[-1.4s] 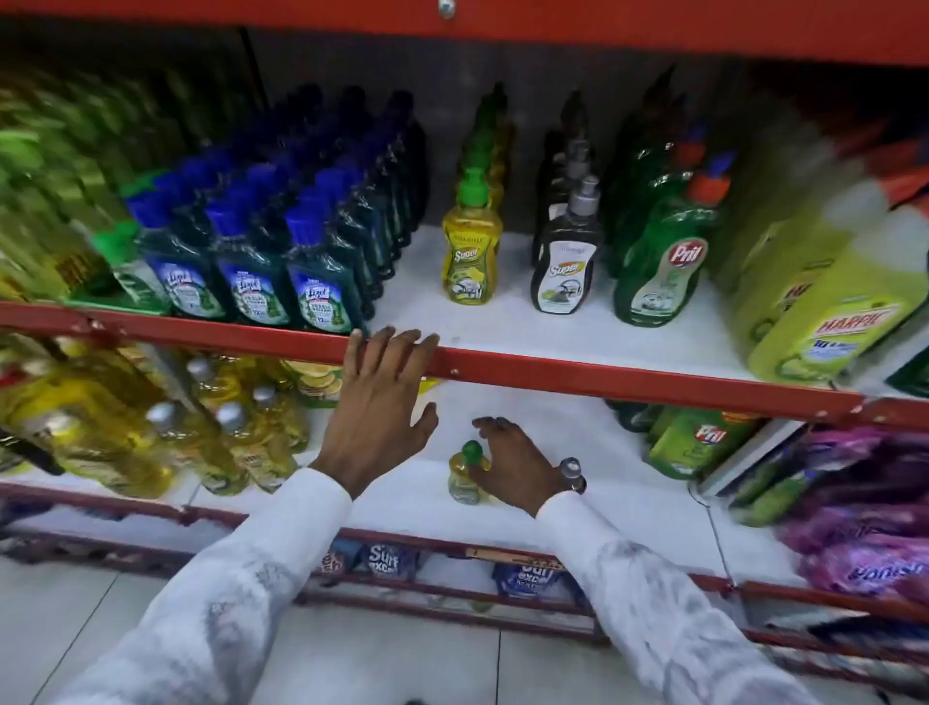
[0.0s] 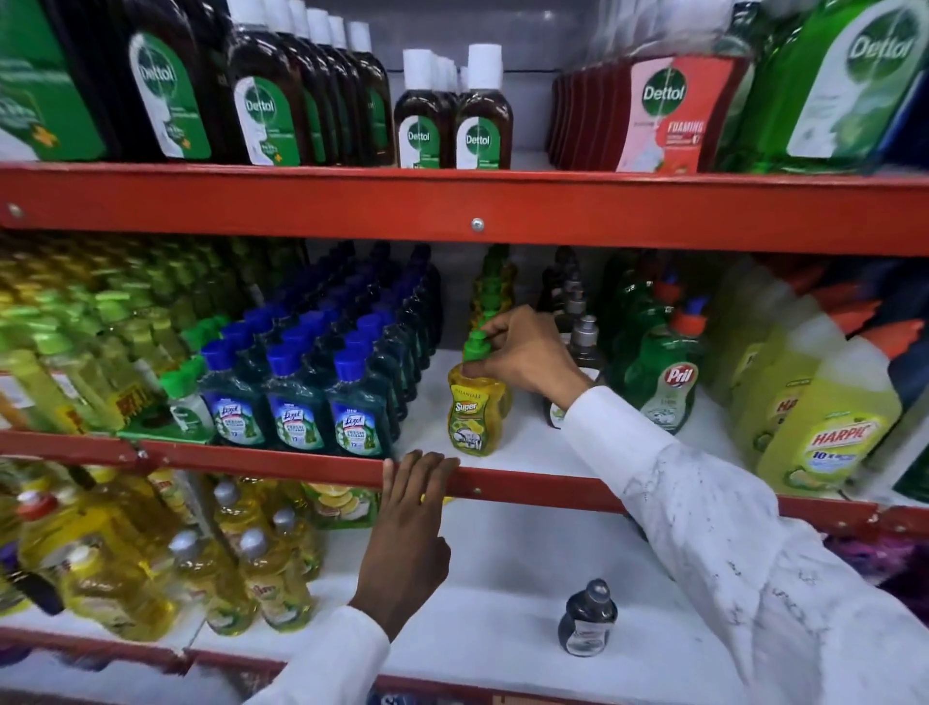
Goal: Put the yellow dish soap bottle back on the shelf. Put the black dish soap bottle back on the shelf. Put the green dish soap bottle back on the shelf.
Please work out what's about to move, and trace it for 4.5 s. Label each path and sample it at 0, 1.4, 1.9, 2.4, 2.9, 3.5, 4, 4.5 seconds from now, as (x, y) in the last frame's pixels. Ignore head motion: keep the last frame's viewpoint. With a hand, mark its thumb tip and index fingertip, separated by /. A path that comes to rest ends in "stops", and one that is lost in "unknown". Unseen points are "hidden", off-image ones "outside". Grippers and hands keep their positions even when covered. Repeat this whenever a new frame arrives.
black dish soap bottle with grey cap: (588, 622) (598, 616) (640, 443) (571, 414) stops
green Pril dish soap bottle: (917, 477) (917, 477) (917, 477) (917, 477) (917, 477) outside outside (695, 414)
left hand: (434, 547)/(457, 465) (532, 541)/(538, 465) (535, 545)/(537, 468) (538, 548)/(540, 468) (642, 537)/(642, 480) (674, 542)/(673, 479) (661, 542)/(675, 480) (608, 531)/(632, 476)
right hand: (457, 373)/(477, 347) (607, 606)/(591, 583) (634, 404)/(645, 368) (564, 380)/(578, 347) (810, 431)/(813, 411) (913, 429)/outside outside (660, 417)/(733, 399)

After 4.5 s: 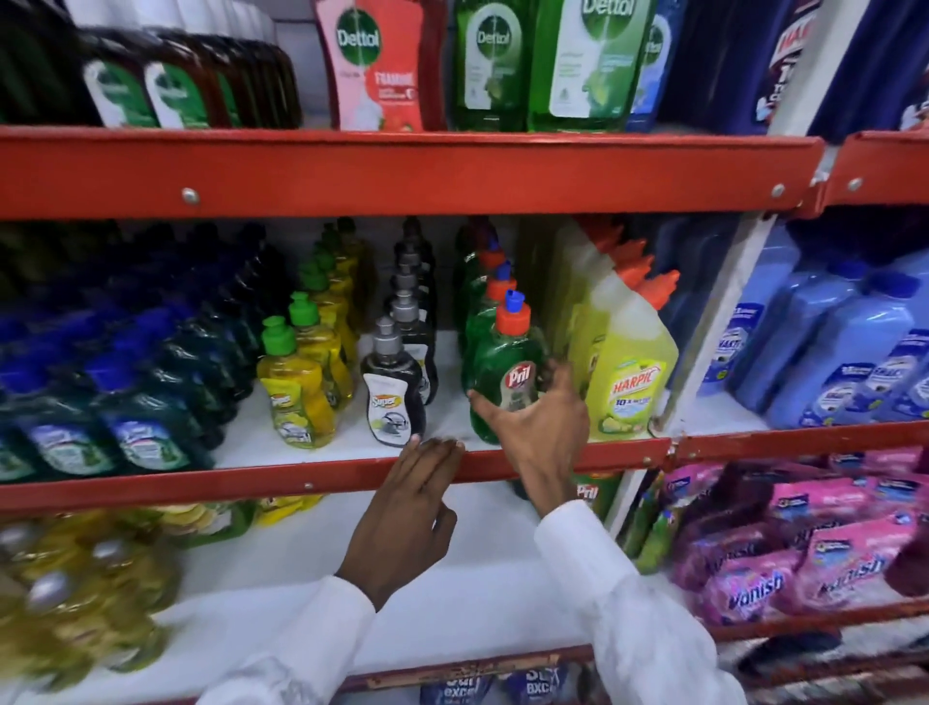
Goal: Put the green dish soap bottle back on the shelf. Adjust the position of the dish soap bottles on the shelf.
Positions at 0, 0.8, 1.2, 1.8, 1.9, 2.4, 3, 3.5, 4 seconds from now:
left hand: (437, 504)/(460, 446) (488, 422)/(473, 393) (490, 423)/(477, 394) (378, 412)/(380, 390) (369, 415)/(363, 378) (402, 425)/(391, 399) (316, 429)/(315, 409) (293, 433)/(289, 399) (303, 434)/(290, 396)
right hand: (472, 386)/(541, 359) (522, 422)/(527, 388) (526, 424)/(537, 388) (496, 413)/(502, 403) (435, 426)/(439, 399) (421, 417)/(429, 383) (425, 414)/(424, 396) (318, 422)/(317, 394) (322, 425)/(323, 396)

